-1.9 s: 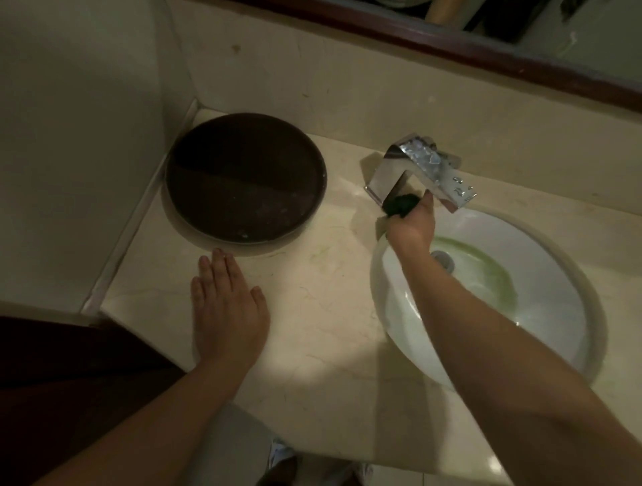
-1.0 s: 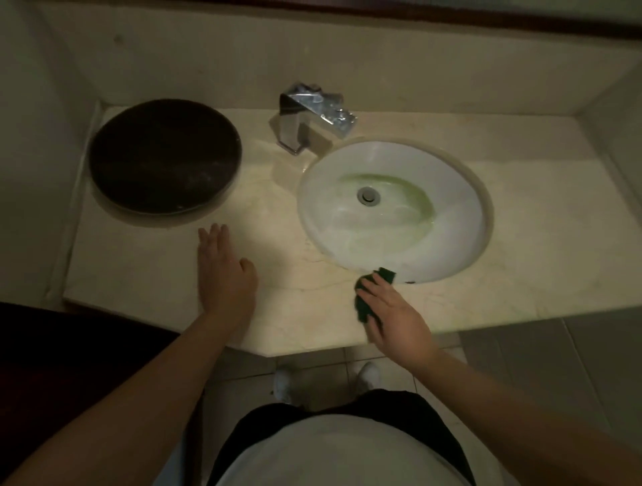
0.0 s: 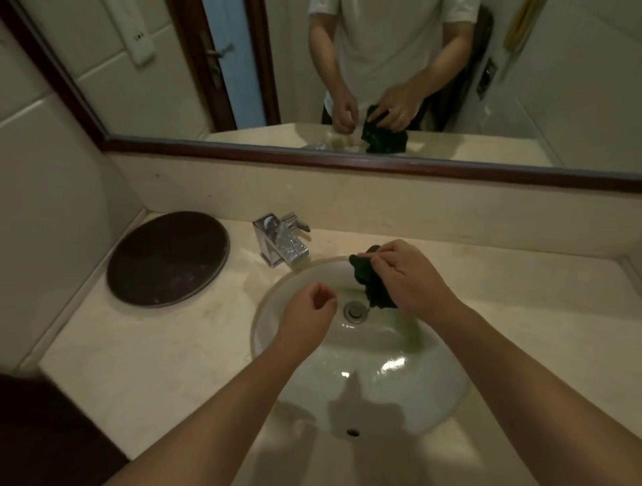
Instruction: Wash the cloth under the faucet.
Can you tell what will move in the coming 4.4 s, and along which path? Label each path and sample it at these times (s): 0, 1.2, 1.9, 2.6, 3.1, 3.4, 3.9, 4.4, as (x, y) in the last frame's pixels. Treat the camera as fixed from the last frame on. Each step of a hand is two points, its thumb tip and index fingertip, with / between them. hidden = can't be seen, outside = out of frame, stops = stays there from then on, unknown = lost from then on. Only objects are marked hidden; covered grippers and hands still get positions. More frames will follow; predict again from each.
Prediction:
dark green cloth: (371, 278) (361, 239) (302, 295) (311, 292) (318, 286) (322, 283) (328, 277) (307, 286)
left hand: (335, 299)/(338, 299) (361, 277)/(357, 268) (294, 260)/(304, 266) (291, 254)/(303, 258) unknown
right hand: (374, 252)/(365, 258) (412, 185)/(388, 195) (296, 223)/(300, 224) (305, 271)/(299, 283) unknown

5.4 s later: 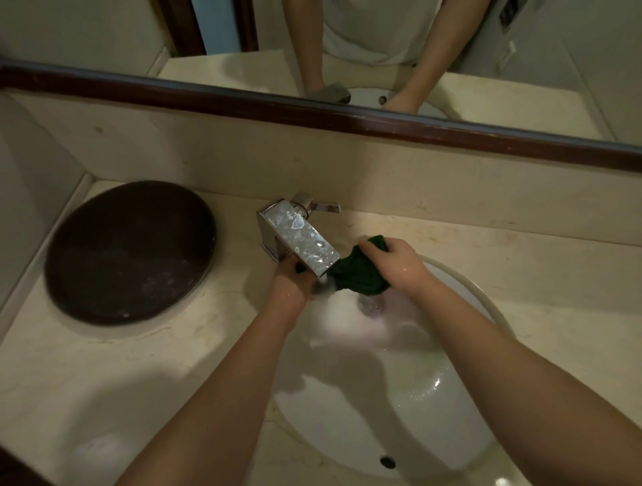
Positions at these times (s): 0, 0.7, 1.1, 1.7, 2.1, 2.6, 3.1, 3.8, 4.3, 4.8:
dark green cloth: (358, 271) (339, 282) (322, 288) (330, 287) (335, 286) (343, 283) (332, 281) (322, 297) (327, 298) (332, 299)
left hand: (315, 263)/(316, 256) (334, 266)/(334, 270) (317, 265)/(321, 256) (316, 259)/(307, 257) (326, 261)/(324, 259) (321, 272)/(322, 262) (310, 256)/(315, 250) (325, 280)/(326, 274) (323, 277)/(336, 287) (334, 268)/(332, 272)
right hand: (360, 242)/(365, 260) (352, 248)/(333, 255) (334, 264)/(322, 268) (330, 263)/(318, 275) (360, 258)/(363, 254) (363, 256)/(360, 254) (355, 260)/(342, 265) (332, 253)/(327, 280) (325, 280)/(324, 286) (350, 266)/(335, 284)

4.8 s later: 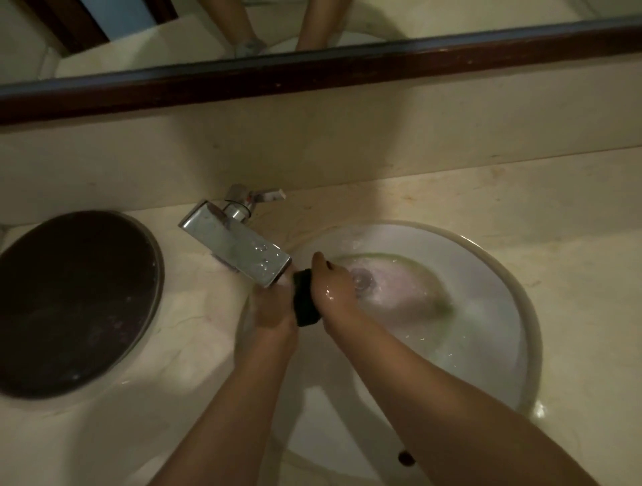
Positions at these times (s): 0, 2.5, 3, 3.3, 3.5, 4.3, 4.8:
dark green cloth: (306, 298) (303, 295) (292, 293) (285, 292) (292, 290) (295, 282) (303, 286)
left hand: (298, 264)/(300, 266) (279, 275)/(279, 261) unknown

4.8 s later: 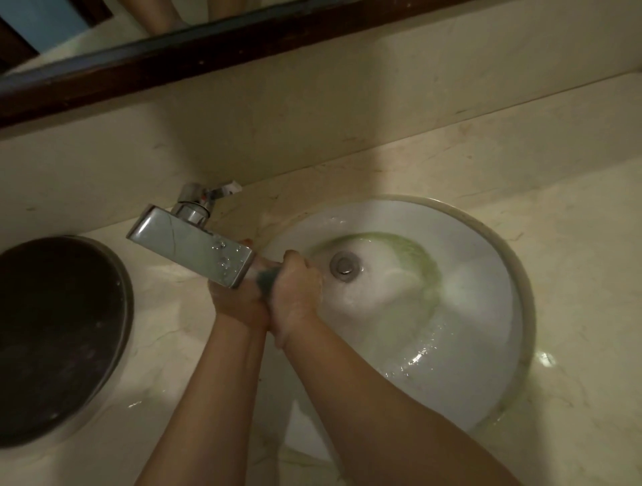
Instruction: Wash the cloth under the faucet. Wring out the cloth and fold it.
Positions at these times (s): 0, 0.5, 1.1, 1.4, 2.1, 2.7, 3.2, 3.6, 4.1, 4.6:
dark green cloth: (278, 278) (287, 281) (290, 318) (281, 309) (308, 340) (373, 357) (524, 214) (614, 365) (500, 270) (464, 255)
chrome faucet handle: (220, 191) (220, 191) (213, 196) (203, 204) (201, 210) stops

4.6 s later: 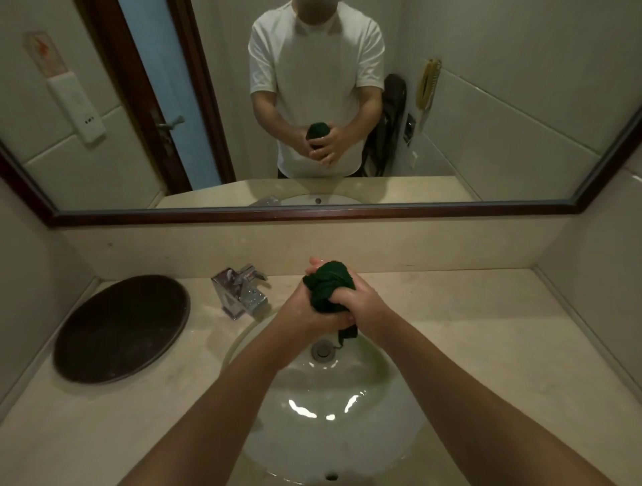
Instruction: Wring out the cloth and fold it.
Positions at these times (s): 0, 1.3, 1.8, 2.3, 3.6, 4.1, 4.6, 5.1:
dark green cloth: (330, 288) hidden hidden (336, 300) hidden (318, 305) (309, 336) (145, 354)
left hand: (352, 321)/(343, 281) (318, 305)/(325, 289) (331, 326)/(323, 322) (319, 311)/(319, 314) (321, 294)/(328, 286) (321, 342)/(315, 304) (261, 310)/(269, 309) (172, 261)/(173, 263)
right hand: (322, 294)/(308, 267) (322, 316)/(326, 321) (339, 303)/(337, 292) (328, 322)/(337, 301) (327, 313)/(331, 312) (343, 314)/(347, 314) (320, 365)/(308, 335) (180, 281)/(171, 283)

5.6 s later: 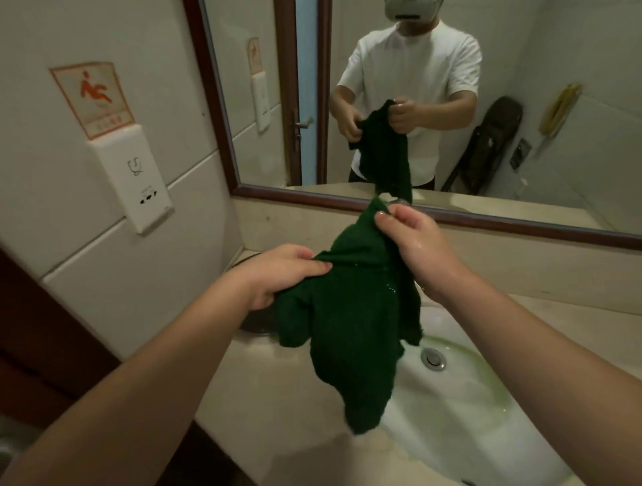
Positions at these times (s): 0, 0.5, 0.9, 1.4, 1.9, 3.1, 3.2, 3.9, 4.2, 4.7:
dark green cloth: (357, 311) (289, 291) (299, 269) (304, 254) (321, 250) (310, 371) (310, 367) (306, 380) (307, 388) (308, 395)
left hand: (332, 269)/(333, 274) (299, 227)/(304, 229) (303, 209)/(309, 212) (289, 200)/(289, 192) (273, 183)/(276, 184) (273, 332)/(274, 333) (277, 325)/(274, 322) (279, 415)/(283, 416) (277, 372)/(280, 367) (295, 386)/(283, 379)
right hand: (374, 214)/(366, 228) (322, 282)/(315, 268) (289, 282)/(304, 262) (348, 245)/(347, 238) (375, 176)/(366, 176) (345, 327)/(342, 335) (339, 320)/(339, 319) (341, 413)/(336, 414) (330, 365)/(326, 368) (316, 380)/(327, 371)

